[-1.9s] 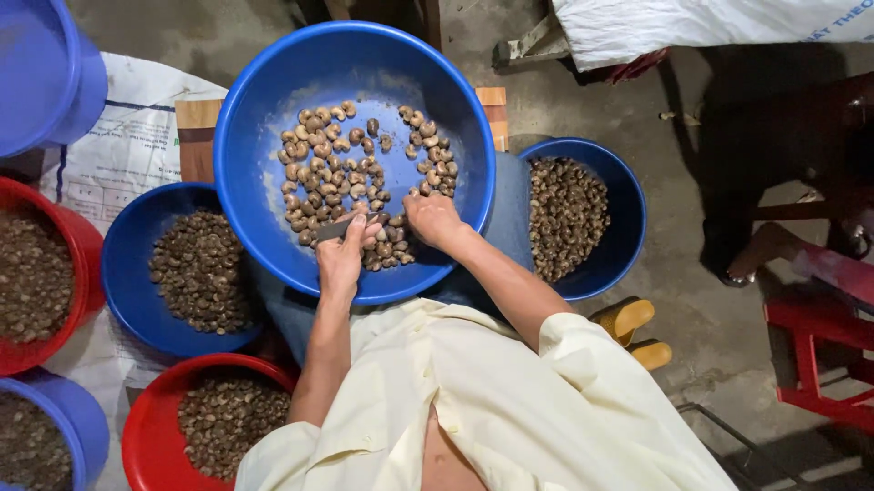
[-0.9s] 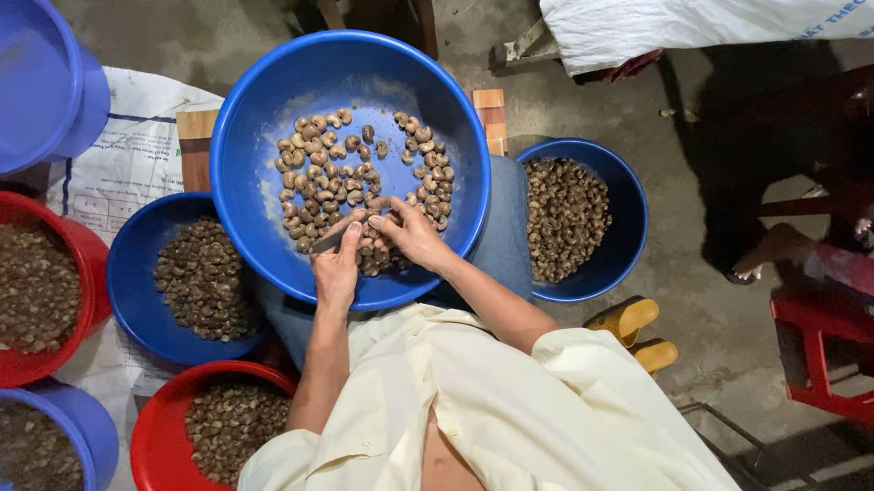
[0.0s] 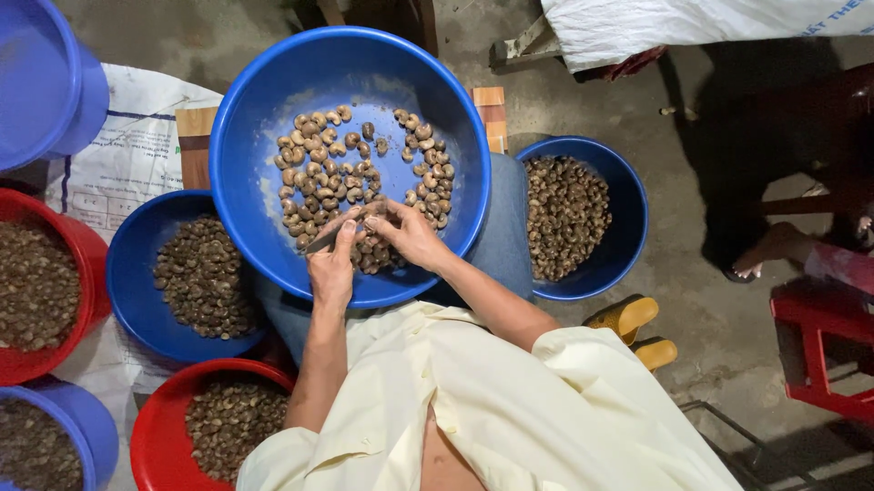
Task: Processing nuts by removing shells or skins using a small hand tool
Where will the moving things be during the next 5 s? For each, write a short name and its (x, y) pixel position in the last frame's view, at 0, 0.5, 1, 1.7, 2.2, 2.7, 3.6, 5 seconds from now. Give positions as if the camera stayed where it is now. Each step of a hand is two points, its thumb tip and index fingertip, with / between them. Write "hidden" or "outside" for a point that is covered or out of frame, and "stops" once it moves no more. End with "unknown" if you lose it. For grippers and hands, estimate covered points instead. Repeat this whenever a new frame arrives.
right hand: (369, 217)/(366, 209) (371, 219)/(363, 216) (375, 216)/(363, 208) (375, 213)/(364, 211) (371, 214)/(364, 213) (372, 223)/(365, 213) (376, 222)/(371, 209) (384, 197)/(375, 195)

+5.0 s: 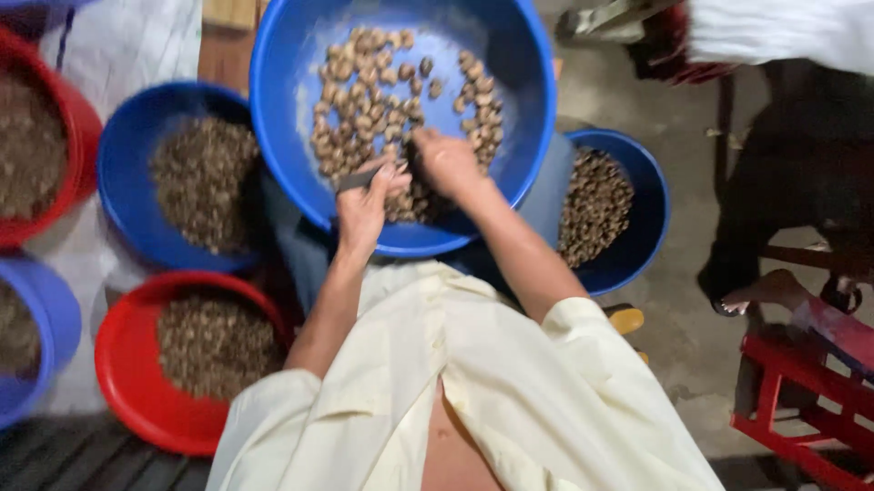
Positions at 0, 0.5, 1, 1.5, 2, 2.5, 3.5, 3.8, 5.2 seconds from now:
right hand: (426, 148)/(416, 143) (409, 174)/(413, 164) (419, 169)/(416, 155) (412, 173)/(415, 154) (408, 173)/(414, 152) (410, 173)/(416, 151) (415, 165)/(416, 155) (421, 167)/(413, 159) (600, 178)/(624, 168)

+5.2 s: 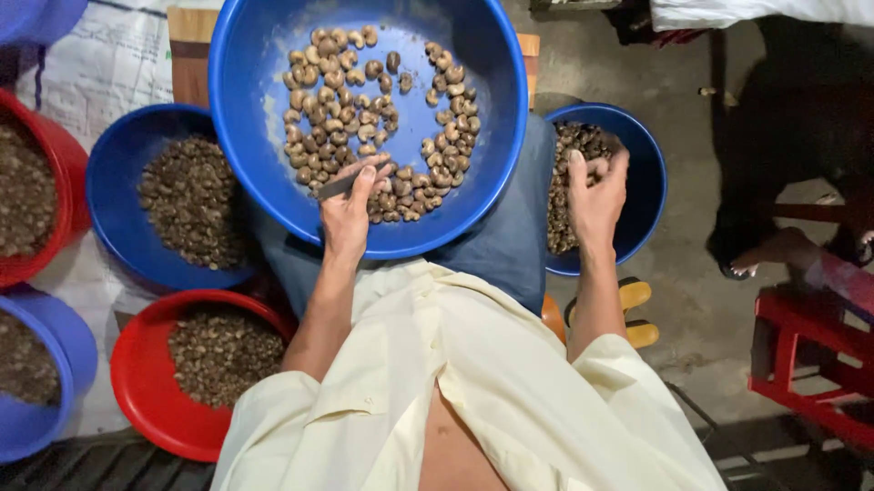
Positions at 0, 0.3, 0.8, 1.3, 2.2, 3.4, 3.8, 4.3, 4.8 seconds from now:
right hand: (580, 157)/(605, 143) (740, 373)/(682, 297) outside/(736, 429) (620, 169)/(611, 189) (826, 443)/(714, 386) (417, 121)/(415, 100) (426, 133)/(424, 124) (427, 142)/(426, 136) (381, 178)/(391, 164)

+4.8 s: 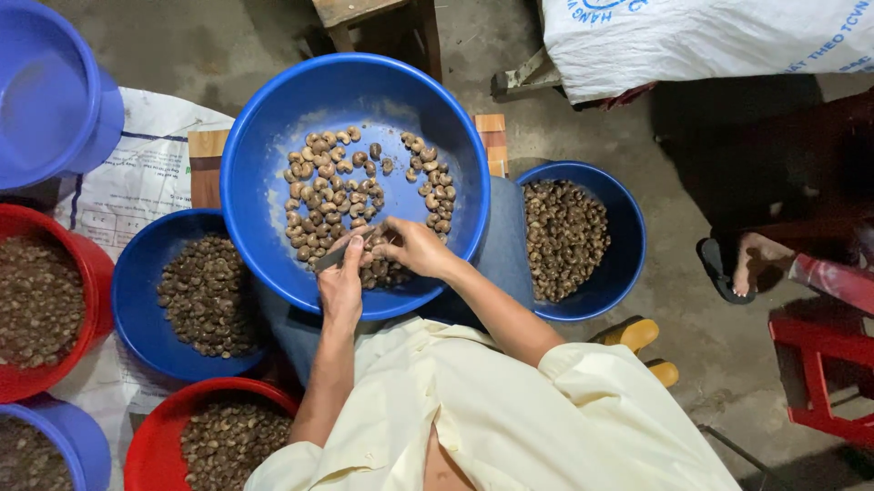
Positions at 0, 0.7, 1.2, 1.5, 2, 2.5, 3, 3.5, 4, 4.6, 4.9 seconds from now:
right hand: (372, 252)/(380, 239) (374, 238)/(377, 227) (377, 235)/(375, 226) (377, 232)/(375, 221) (378, 229)/(371, 218) (379, 233)/(373, 219) (381, 235)/(370, 228) (383, 231)/(372, 225) (434, 202)/(437, 194) (543, 215)/(547, 217) (428, 225)/(422, 203)

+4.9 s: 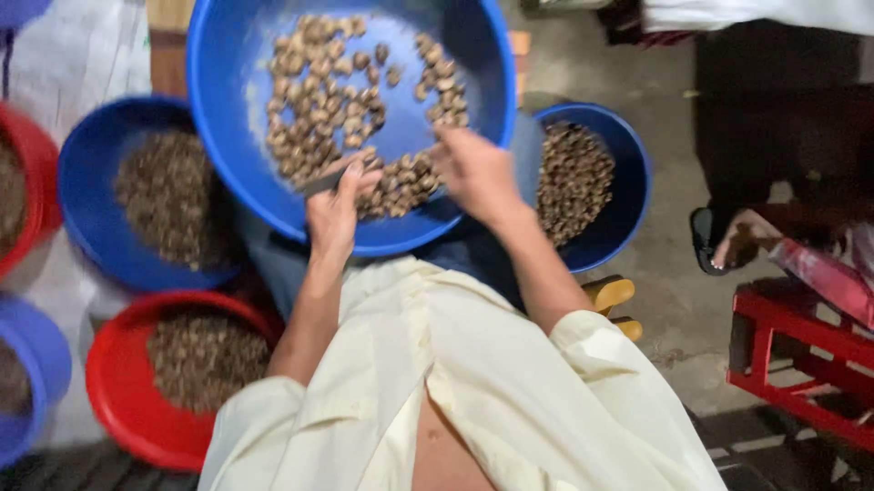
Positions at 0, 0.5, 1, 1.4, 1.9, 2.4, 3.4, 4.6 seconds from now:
left hand: (357, 165)/(363, 156) (360, 170)/(365, 158) (368, 167)/(372, 160) (370, 171)/(373, 159) (367, 170)/(371, 162) (369, 173)/(373, 165) (365, 174)/(372, 162) (377, 175)/(382, 167)
right hand: (438, 159)/(435, 132) (419, 164)/(415, 161) (388, 168)/(388, 155) (389, 165)/(384, 154) (381, 178)/(380, 152) (384, 178)/(384, 149) (387, 173)/(381, 151) (376, 185)/(379, 163)

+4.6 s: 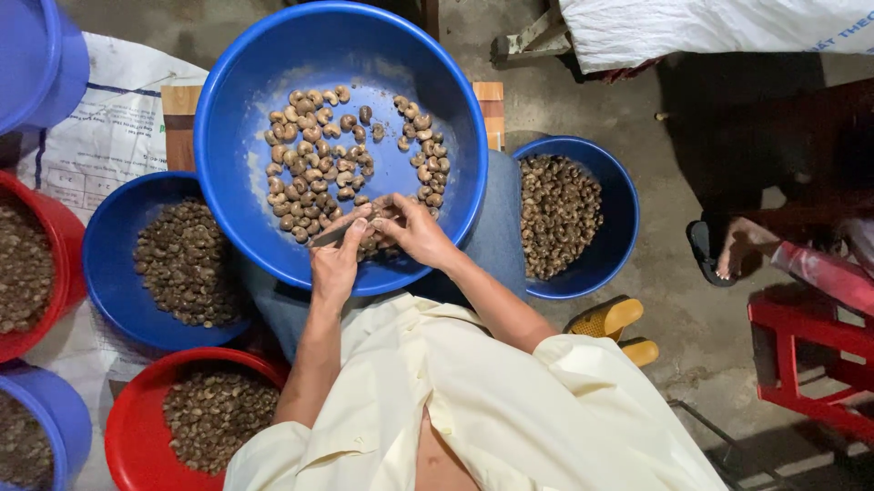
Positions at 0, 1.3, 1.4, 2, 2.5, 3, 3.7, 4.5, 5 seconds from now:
right hand: (367, 227)/(368, 208) (374, 222)/(377, 202) (374, 222)/(378, 203) (390, 207)/(398, 187) (534, 192)/(554, 190) (472, 163)/(473, 147) (396, 199)/(395, 193) (371, 208)/(364, 198) (365, 218)/(363, 195)

